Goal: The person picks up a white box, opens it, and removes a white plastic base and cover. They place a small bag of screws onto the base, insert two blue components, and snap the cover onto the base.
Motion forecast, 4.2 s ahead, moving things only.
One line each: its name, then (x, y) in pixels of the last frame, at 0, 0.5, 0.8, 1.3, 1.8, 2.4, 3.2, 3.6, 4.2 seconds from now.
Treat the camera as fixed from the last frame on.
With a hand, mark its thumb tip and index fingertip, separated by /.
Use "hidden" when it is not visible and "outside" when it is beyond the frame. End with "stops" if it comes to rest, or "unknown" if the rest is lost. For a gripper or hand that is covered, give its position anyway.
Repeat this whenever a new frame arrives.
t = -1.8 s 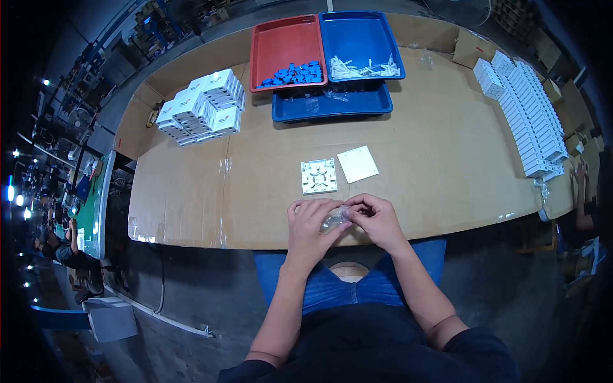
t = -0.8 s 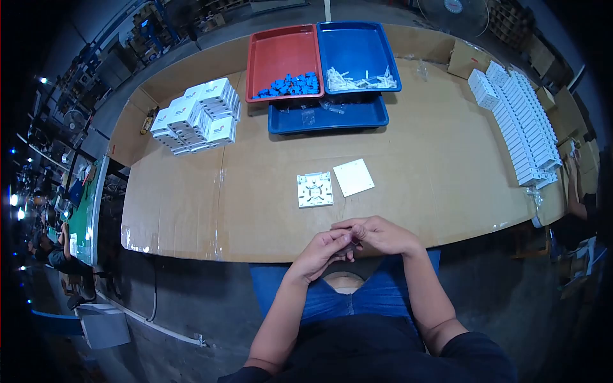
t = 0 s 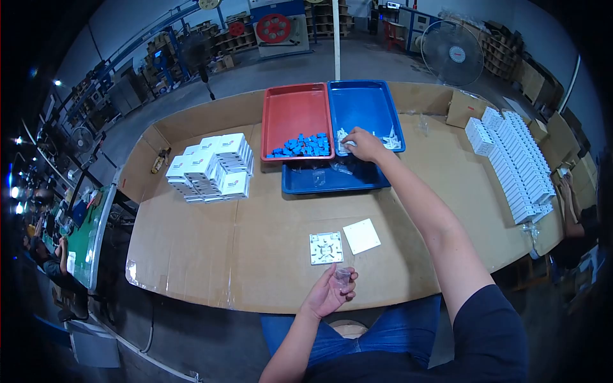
small clear plastic bag: (343, 278) (343, 277) (344, 275) (343, 276) (345, 276) (344, 277) (347, 282) (343, 291) (344, 286)
small white wall plug: hidden hidden hidden hidden (351, 134) (358, 245) (349, 274) hidden hidden
left hand: (333, 264)/(352, 271) (334, 264)/(354, 269) (334, 264)/(353, 268) (333, 264)/(354, 268) (333, 264)/(356, 266) (333, 266)/(355, 265) (338, 272)/(354, 273) (337, 280)/(355, 272) (336, 272)/(361, 275)
right hand: (348, 147)/(345, 144) (376, 138)/(371, 135) (367, 136)/(362, 135) (355, 136)/(352, 133) (352, 132)/(355, 130) (356, 244)/(354, 241) (351, 271)/(348, 272) (338, 288)/(339, 286) (364, 220)/(359, 222)

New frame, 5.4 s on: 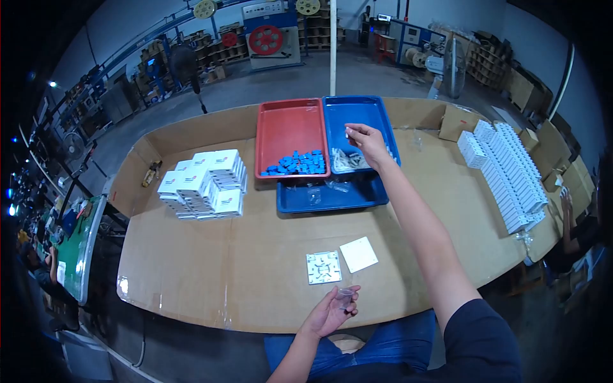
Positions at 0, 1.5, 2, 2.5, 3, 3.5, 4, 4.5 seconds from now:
small white wall plug: (348, 133) (346, 301) hidden hidden hidden hidden hidden hidden
left hand: (334, 287)/(358, 287) (339, 294)/(356, 298) (342, 296)/(355, 293) (335, 291)/(357, 294) stops
right hand: (348, 132)/(345, 129) (352, 302)/(345, 301) (347, 302)/(344, 302) (362, 266)/(357, 266) (369, 166)/(364, 165) (367, 157)/(363, 156) (364, 158)/(359, 158) (361, 157)/(358, 154)

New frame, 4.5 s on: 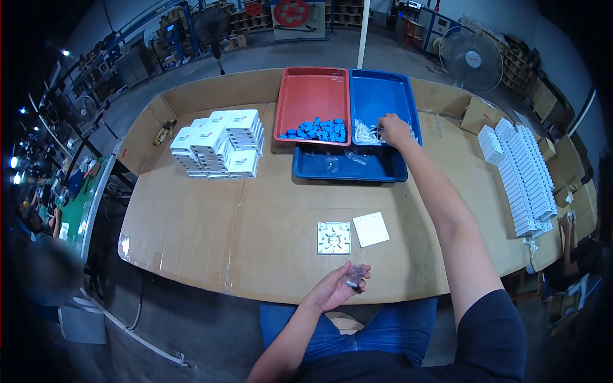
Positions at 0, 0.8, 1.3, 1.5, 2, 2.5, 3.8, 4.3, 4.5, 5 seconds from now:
small metal screw: hidden (391, 122) (384, 212) (368, 257) (358, 269) hidden hidden hidden hidden hidden
small white wall plug: hidden hidden hidden hidden hidden hidden hidden hidden (413, 132) (433, 101)
right hand: (384, 132)/(380, 128) (392, 122)/(394, 120) (387, 207)/(385, 205) (375, 253)/(375, 249) (367, 268)/(364, 262) (362, 272)/(355, 271) (371, 234)/(367, 241) (419, 138)/(418, 133) (415, 136)/(414, 133) (439, 104)/(432, 101)

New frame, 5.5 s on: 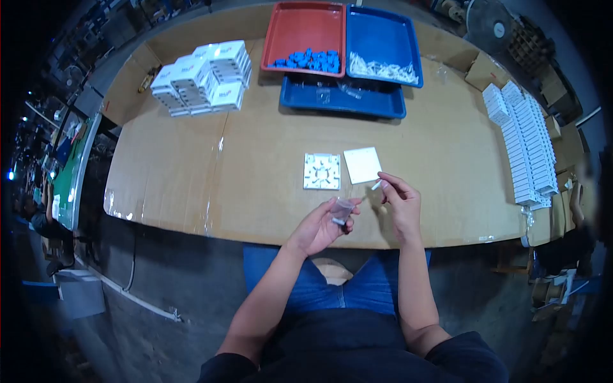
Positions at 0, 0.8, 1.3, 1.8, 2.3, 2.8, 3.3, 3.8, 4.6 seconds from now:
small clear plastic bag: (342, 212) (339, 218) (338, 220) (341, 214) (345, 216) (345, 215) (389, 158) (389, 192) (384, 209)
small white wall plug: (376, 185) (343, 214) hidden hidden hidden hidden hidden hidden hidden
thin translucent plastic sleeve: hidden hidden hidden hidden hidden (380, 52) (435, 65) (434, 170) (393, 200)
left hand: (330, 196)/(357, 200) (332, 200)/(353, 205) (331, 200)/(352, 204) (334, 200)/(354, 205) (341, 207)/(359, 204) (339, 203)/(361, 207) (384, 139)/(409, 145) (373, 169)/(400, 171) (378, 190)/(391, 197)
right hand: (381, 182)/(379, 173) (349, 207)/(345, 204) (339, 212)/(334, 214) (348, 196)/(339, 199) (383, 66)/(381, 65) (379, 52)/(379, 52) (437, 82)/(431, 75) (453, 170)/(456, 162) (396, 202)/(395, 199)

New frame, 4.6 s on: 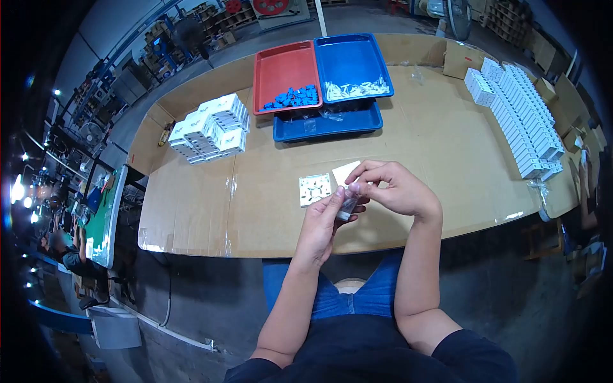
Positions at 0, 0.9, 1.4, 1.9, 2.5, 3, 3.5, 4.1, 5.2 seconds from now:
small clear plastic bag: (349, 204) (343, 200) (327, 194) (311, 190) (305, 189) (306, 194) (304, 188) (305, 194) (293, 191)
left hand: (339, 189)/(358, 194) (341, 192)/(353, 195) (322, 187)/(322, 183) (301, 187)/(301, 182) (293, 186)/(293, 180) (290, 188)/(289, 184) (298, 188)/(295, 181) (303, 189)/(302, 186) (272, 186)/(284, 183)
right hand: (354, 195)/(355, 194) (352, 197)/(359, 189) (331, 187)/(330, 166) (318, 185)/(318, 179) (315, 182)/(316, 177) (315, 185)/(314, 180) (310, 187)/(310, 178) (311, 190)/(312, 183) (306, 183)/(305, 183)

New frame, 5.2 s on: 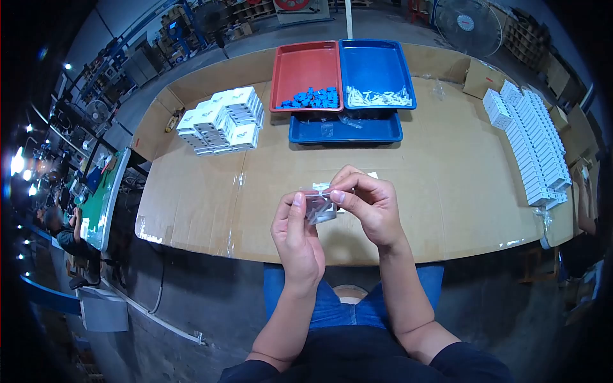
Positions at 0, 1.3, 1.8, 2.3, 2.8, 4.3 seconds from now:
small clear plastic bag: (319, 206) (329, 199) (331, 196) (322, 200) (328, 195) (323, 203)
left hand: (296, 199)/(309, 196) (308, 194)/(311, 184) (314, 199)/(313, 190) (306, 201)/(297, 187) (307, 198)/(305, 188) (304, 193)/(306, 190)
right hand: (334, 199)/(333, 198) (346, 189)/(335, 178) (329, 205)/(323, 188) (322, 210)/(314, 186) (324, 200)/(322, 189) (321, 204)/(318, 186)

